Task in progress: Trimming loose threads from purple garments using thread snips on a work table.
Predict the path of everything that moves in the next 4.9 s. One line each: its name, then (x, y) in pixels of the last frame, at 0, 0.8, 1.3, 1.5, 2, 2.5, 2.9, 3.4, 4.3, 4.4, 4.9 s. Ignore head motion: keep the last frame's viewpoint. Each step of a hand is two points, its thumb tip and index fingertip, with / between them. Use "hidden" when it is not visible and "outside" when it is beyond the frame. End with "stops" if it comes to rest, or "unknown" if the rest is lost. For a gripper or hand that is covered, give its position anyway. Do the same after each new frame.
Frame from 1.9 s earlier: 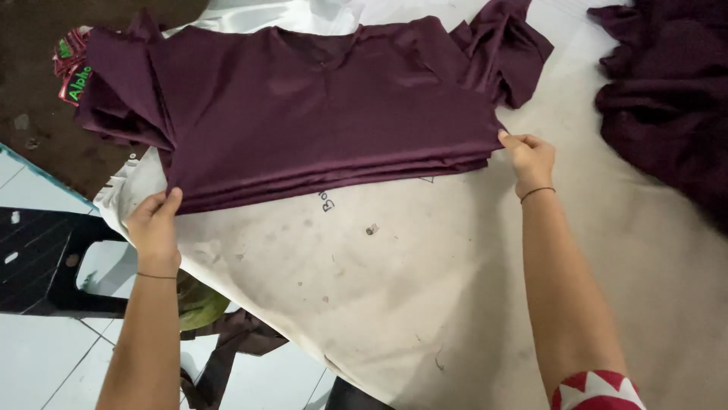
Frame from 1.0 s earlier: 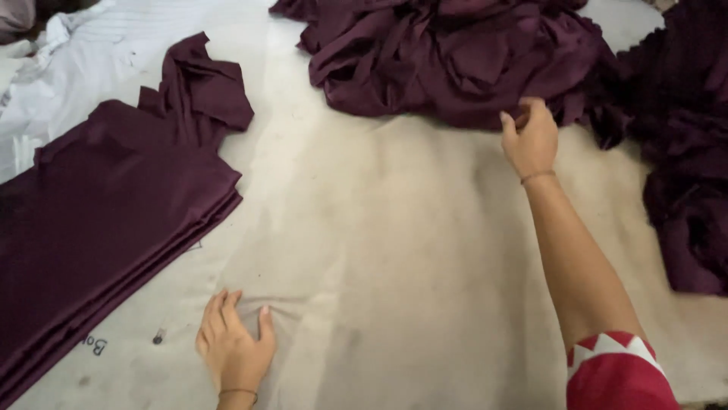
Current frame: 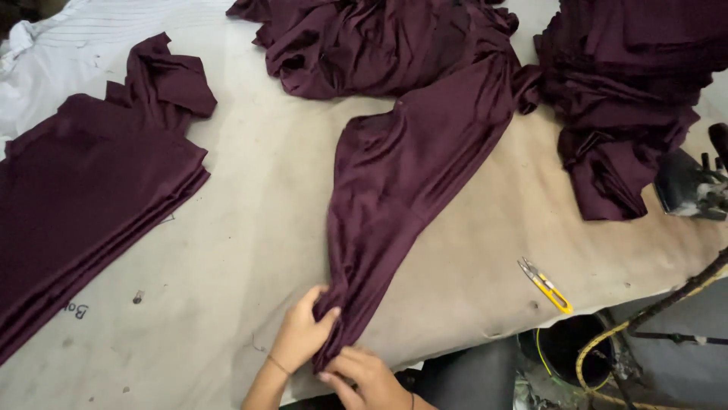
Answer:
purple satin blouse: (409, 171) (381, 249) (367, 245) (371, 245) (380, 242) (372, 247) (378, 243) (370, 249) (417, 229) (419, 227) (400, 193)
yellow thread snips: (547, 287) (536, 279) (521, 300) (370, 353) (356, 327) (352, 327) (356, 319) (362, 355) (368, 182) (363, 163) (358, 149)
left hand: (335, 309)/(333, 293) outside (230, 309)/(231, 295) (286, 299)/(280, 284) (288, 335)/(289, 325) (317, 362)/(297, 361) (267, 346)/(276, 345) (251, 346)/(271, 353) (299, 204)/(308, 204) (278, 163)/(303, 175) (295, 196)/(288, 173)
right hand: (322, 376)/(324, 375) (540, 294)/(548, 277) (492, 292)/(503, 293) (325, 378)/(342, 332) (337, 324)/(339, 328) (333, 325)/(339, 330) (343, 306)/(347, 323) (322, 378)/(342, 334) (347, 169)/(347, 184) (339, 150)/(344, 168) (339, 134)/(343, 157)

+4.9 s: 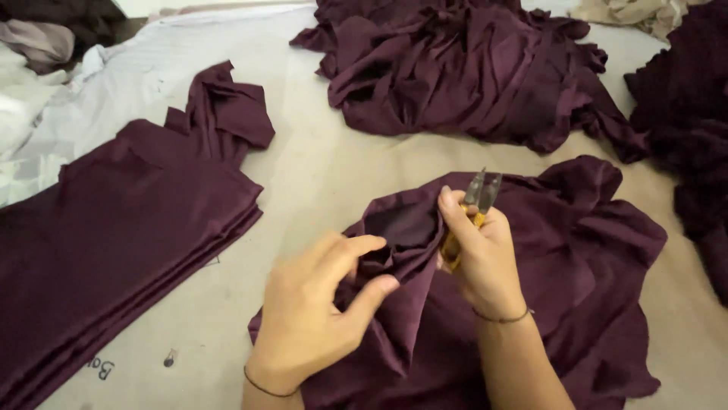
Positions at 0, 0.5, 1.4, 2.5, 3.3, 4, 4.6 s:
purple satin blouse: (529, 279) (527, 282) (454, 310) (444, 312) (443, 318) (444, 322) (443, 310)
yellow thread snips: (472, 214) (456, 238) (457, 236) (431, 228) (415, 243) (415, 245) (415, 230)
left hand: (392, 277)/(386, 246) (365, 250)/(372, 253) (407, 248)/(407, 227) (362, 226)/(375, 240) (376, 237)/(388, 250) (382, 242)/(399, 248) (326, 229)/(343, 223)
right hand: (443, 192)/(446, 221) (410, 233)/(403, 215) (420, 232)/(414, 243) (420, 232)/(413, 220) (406, 253)/(421, 230) (415, 257)/(407, 239) (384, 250)/(392, 239)

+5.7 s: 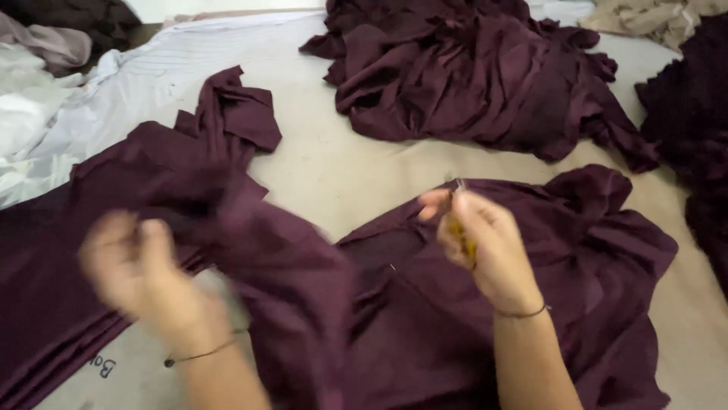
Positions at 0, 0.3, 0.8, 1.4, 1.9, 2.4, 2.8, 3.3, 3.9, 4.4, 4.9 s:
yellow thread snips: (461, 228) (480, 206) (417, 247) (451, 233) (451, 243) (429, 224) (436, 245) (422, 250) (428, 252) (424, 259) (424, 257)
left hand: (218, 248)/(160, 220) (319, 214)/(286, 191) (386, 282)/(377, 268) (400, 261)/(404, 252) (408, 264)/(414, 254) (376, 229)/(384, 242) (369, 225)/(368, 246) (373, 229)/(383, 232) (371, 248)/(375, 264) (372, 249)/(382, 263) (376, 251)/(383, 264)
right hand: (457, 195)/(427, 199) (454, 209)/(453, 198) (408, 270)/(408, 257) (423, 252)/(411, 238) (417, 261)/(408, 245) (436, 232)/(414, 210) (414, 255)/(420, 239) (402, 262)/(407, 241) (413, 262)/(418, 242) (411, 268)/(418, 250) (412, 268)/(418, 250)

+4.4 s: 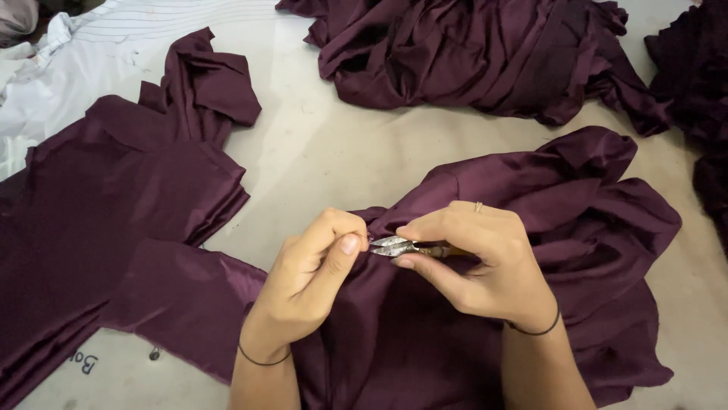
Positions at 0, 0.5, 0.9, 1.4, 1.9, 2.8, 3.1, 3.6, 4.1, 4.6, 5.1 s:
purple satin blouse: (444, 319) (441, 314) (444, 315) (442, 314) (447, 315) (441, 305) (450, 294) (448, 292) (447, 293) (443, 302) (451, 298)
yellow thread snips: (412, 247) (412, 245) (415, 247) (426, 239) (427, 247) (449, 214) (506, 217) (510, 192) (481, 208) (453, 230) (477, 218)
left hand: (352, 239)/(365, 253) (357, 242)/(366, 254) (350, 232)/(360, 250) (371, 250)/(361, 217) (383, 265)/(375, 222) (389, 270)/(383, 168) (377, 229)/(382, 200) (243, 189)/(260, 182) (402, 251)/(410, 233) (392, 234)/(402, 228) (397, 248)/(409, 240)
right hand: (397, 257)/(404, 238) (399, 257)/(405, 238) (401, 257)/(405, 241) (408, 256)/(409, 226) (409, 259)/(411, 238) (417, 210)/(418, 218) (488, 222)/(465, 194) (453, 201)/(465, 199) (439, 215)/(434, 211) (400, 237)/(412, 229) (430, 226)/(439, 241)

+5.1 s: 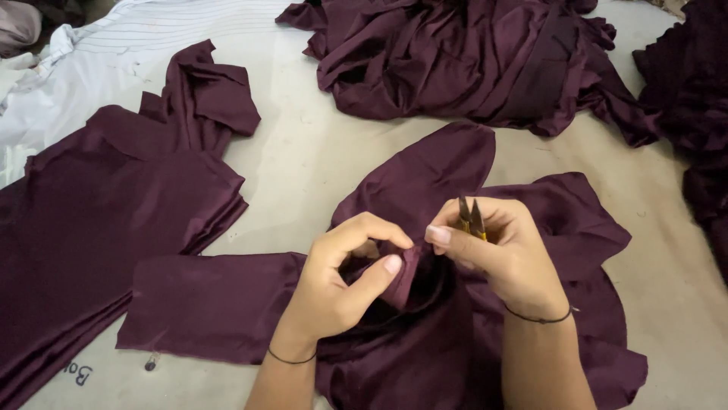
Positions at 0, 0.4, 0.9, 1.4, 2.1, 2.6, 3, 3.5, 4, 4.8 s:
purple satin blouse: (449, 302) (446, 303) (439, 316) (437, 322) (437, 322) (441, 310) stops
yellow thread snips: (473, 224) (465, 224) (446, 257) (433, 266) (449, 266) (451, 204) (449, 246) (437, 247) (461, 241) (452, 238)
left hand: (397, 253)/(408, 245) (408, 264)/(416, 256) (384, 237)/(391, 239) (385, 245)/(398, 242) (385, 239)/(383, 225) (387, 245)/(375, 203) (387, 248)/(372, 193) (395, 256)/(383, 190) (387, 247)/(372, 186) (387, 246)/(373, 191)
right hand: (428, 232)/(437, 247) (422, 235)/(430, 252) (433, 271)/(428, 239) (421, 277)/(417, 254) (402, 273)/(413, 268) (458, 216)/(434, 173) (429, 254)/(432, 230) (425, 258)/(428, 233) (436, 252)/(444, 223) (438, 247)/(441, 224)

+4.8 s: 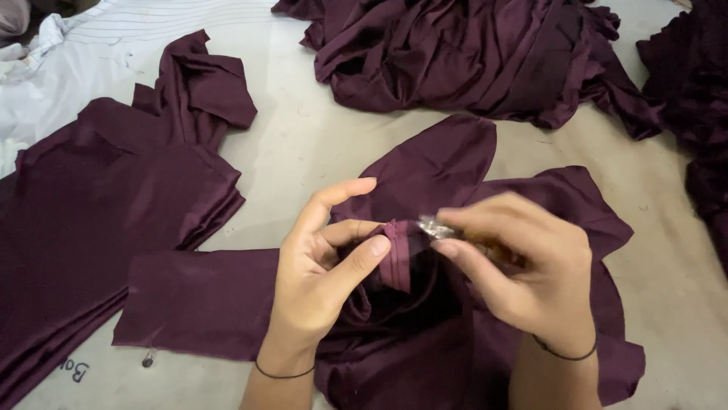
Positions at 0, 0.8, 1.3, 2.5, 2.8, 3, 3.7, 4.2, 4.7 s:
purple satin blouse: (444, 307) (438, 302) (436, 304) (433, 322) (432, 323) (432, 323) (430, 318) (432, 325) (431, 318)
yellow thread snips: (453, 235) (467, 211) (464, 237) (443, 266) (443, 272) (444, 271) (444, 254) (437, 276) (444, 258)
left hand: (386, 242)/(372, 186) (393, 246)/(373, 183) (404, 252)/(409, 228) (389, 243)/(395, 249) (393, 249)/(400, 256) (394, 250)/(401, 258) (378, 239)/(385, 248) (397, 253)/(400, 265) (372, 232)/(379, 241)
right hand: (439, 243)/(442, 219) (420, 216)/(423, 205) (421, 234)/(431, 248) (416, 281)/(412, 251) (415, 287)/(421, 265) (416, 284)/(420, 268) (425, 264)/(404, 229) (414, 291)/(421, 288) (404, 281)/(410, 268)

